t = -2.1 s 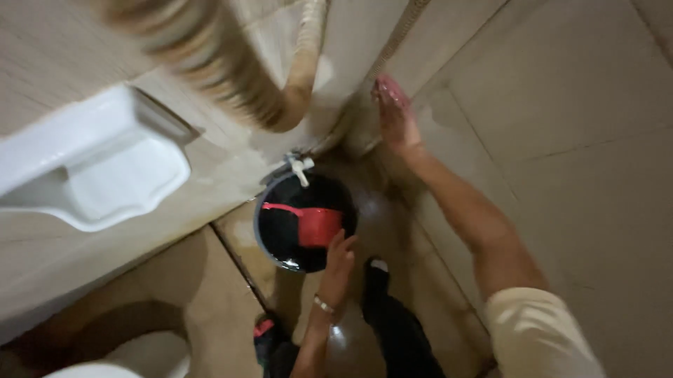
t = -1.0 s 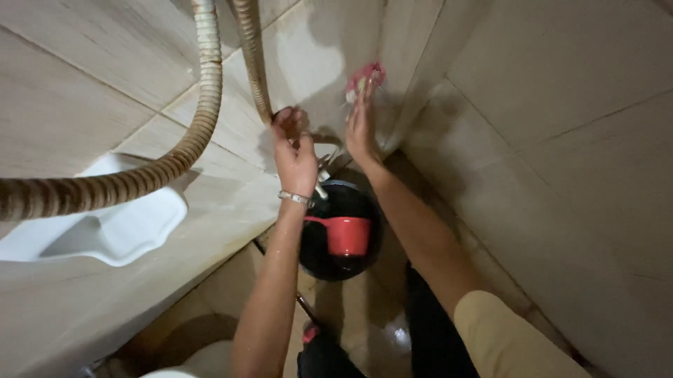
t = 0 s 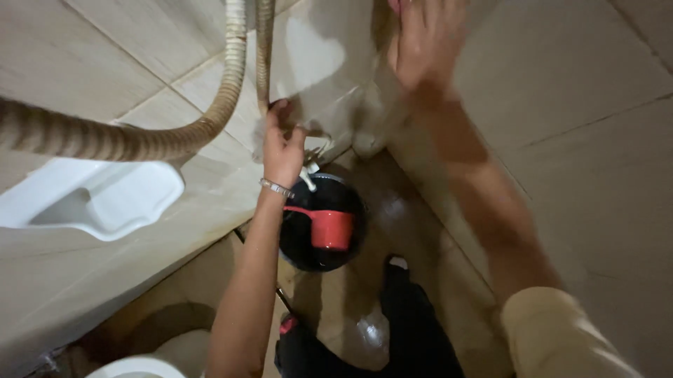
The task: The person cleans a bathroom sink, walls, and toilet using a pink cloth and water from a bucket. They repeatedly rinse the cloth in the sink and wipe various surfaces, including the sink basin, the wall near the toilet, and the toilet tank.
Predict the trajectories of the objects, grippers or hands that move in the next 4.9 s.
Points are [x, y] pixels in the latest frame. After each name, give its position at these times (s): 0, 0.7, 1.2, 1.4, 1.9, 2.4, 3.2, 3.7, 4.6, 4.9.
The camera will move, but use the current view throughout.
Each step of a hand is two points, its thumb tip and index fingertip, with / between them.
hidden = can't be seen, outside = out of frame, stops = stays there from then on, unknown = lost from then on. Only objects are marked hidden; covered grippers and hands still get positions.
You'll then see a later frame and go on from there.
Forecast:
pink cloth: [395, 5] [336, 1] [363, 21] [398, 5] [410, 29] [360, 74] [290, 71] [303, 66] [248, 99] [366, 68]
stained corrugated shower hose: [208, 128] [202, 154] [186, 160] [231, 143] [239, 163] [224, 186] [231, 153] stops
left hand: [299, 129]/[285, 100] [273, 151]/[260, 121] [249, 160]/[243, 130] [263, 156]/[261, 133] [267, 161]/[276, 152] [263, 172]/[255, 154] [259, 233]/[261, 218] [278, 238]/[284, 223] [302, 240]/[312, 225] [308, 244]/[308, 235]
right hand: [395, 14]/outside [298, 65]/[313, 37] [338, 50]/[347, 33] [363, 37]/[376, 14] [373, 48]/[394, 38] [346, 90]/[363, 73] [261, 91]/[285, 60] [291, 98]/[294, 59] [237, 128]/[227, 109] [329, 85]/[362, 67]

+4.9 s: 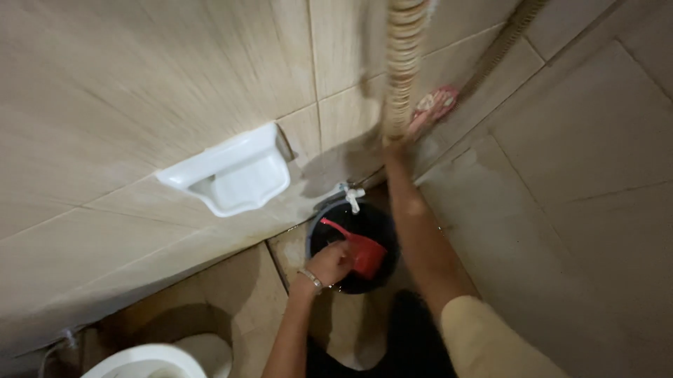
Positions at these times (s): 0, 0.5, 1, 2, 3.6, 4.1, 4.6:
pink cloth: [434, 105] [387, 133] [339, 156] [300, 158] [216, 167] [242, 172] [112, 235]
left hand: [352, 264]/[352, 255] [337, 287]/[340, 281] [310, 296]/[322, 284] [302, 169]/[293, 166] [234, 312]/[229, 301] [174, 319]/[159, 299] [189, 243]/[143, 227]
right hand: [394, 116]/[431, 103] [364, 135]/[389, 126] [343, 148]/[355, 154] [315, 159]/[299, 133] [230, 199]/[213, 186] [266, 188]/[233, 187] [170, 254]/[100, 258]

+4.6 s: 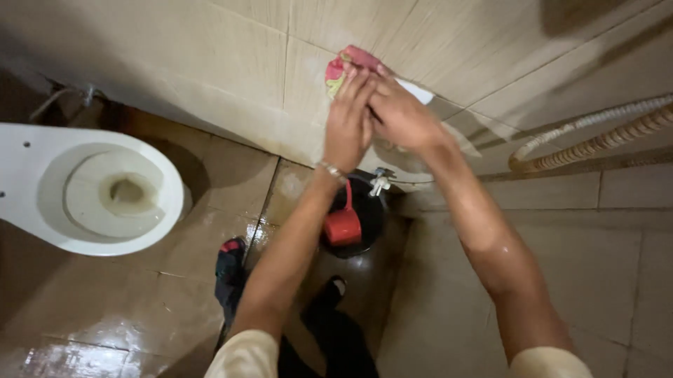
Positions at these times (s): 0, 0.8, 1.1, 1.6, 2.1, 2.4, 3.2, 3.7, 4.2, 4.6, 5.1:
pink cloth: [351, 69] [344, 122] [354, 127] [421, 123] [374, 110] [353, 98] [366, 104] [365, 97] [462, 56] [447, 101] [391, 135]
left hand: [369, 109]/[370, 80] [330, 106]/[337, 114] [346, 122]/[347, 125] [414, 128]/[408, 128] [392, 102]/[376, 100] [362, 108]/[328, 94] [382, 121]/[375, 98] [382, 117]/[373, 98] [463, 87]/[481, 59] [454, 117]/[459, 97] [401, 138]/[390, 124]
right hand: [364, 106]/[340, 75] [353, 248]/[344, 240] [342, 259]/[336, 250] [391, 266]/[385, 266] [389, 240]/[376, 235] [382, 232]/[378, 224] [387, 226]/[372, 214] [380, 242]/[371, 232] [384, 248]/[374, 236] [405, 255]/[398, 246] [389, 242]/[380, 237]

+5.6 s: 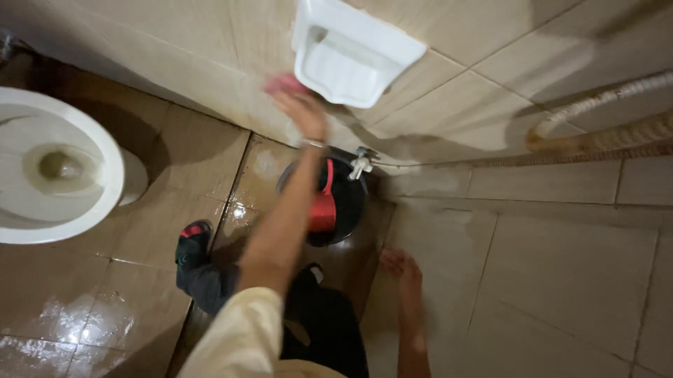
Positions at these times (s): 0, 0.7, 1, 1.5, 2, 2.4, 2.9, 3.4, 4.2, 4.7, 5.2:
pink cloth: [285, 86] [329, 94] [399, 123] [272, 11] [337, 79] [328, 19] outside outside outside outside hidden
left hand: [294, 94]/[275, 83] [333, 93]/[318, 81] [382, 115]/[388, 111] [287, 34]/[267, 6] [348, 86]/[339, 78] [334, 31]/[324, 8] outside outside [264, 12]/outside [227, 144]/[245, 125] [191, 174]/[210, 158]
right hand: [408, 254]/[392, 249] [379, 247]/[365, 237] [365, 248]/[361, 238] [324, 222]/[303, 218] [319, 228]/[326, 239] [336, 238]/[322, 235] [336, 242]/[330, 233] [371, 183]/[376, 154] outside outside outside

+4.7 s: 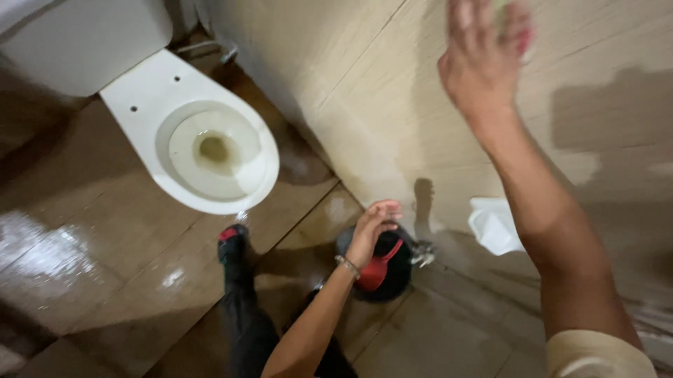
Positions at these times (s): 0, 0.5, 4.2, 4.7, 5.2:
pink cloth: [510, 29] hidden [319, 4] [317, 56] outside
left hand: [381, 214]/[393, 205] [339, 217]/[352, 210] [200, 222]/[213, 204] [221, 192]/[232, 173] [203, 167]/[218, 151]
right hand: [456, 40]/[459, 5] [481, 9]/[491, 8] [356, 7]/outside [326, 82]/[315, 60] outside

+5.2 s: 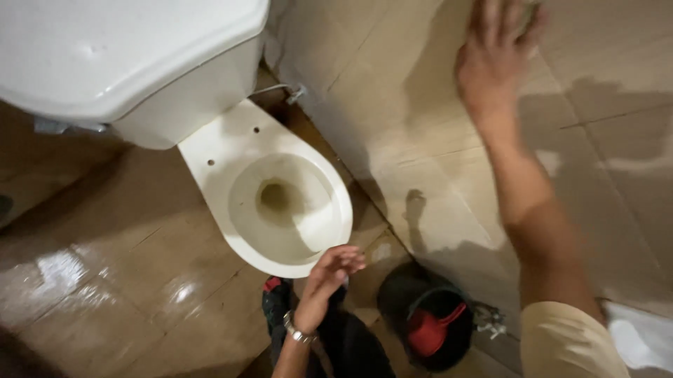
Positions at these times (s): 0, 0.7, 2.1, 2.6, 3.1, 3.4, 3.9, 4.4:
pink cloth: [515, 16] hidden outside [351, 18] [325, 152] [12, 312] outside outside
left hand: [348, 272]/[357, 248] [360, 249]/[367, 225] [298, 150]/[311, 135] [206, 166]/[230, 150] outside unknown

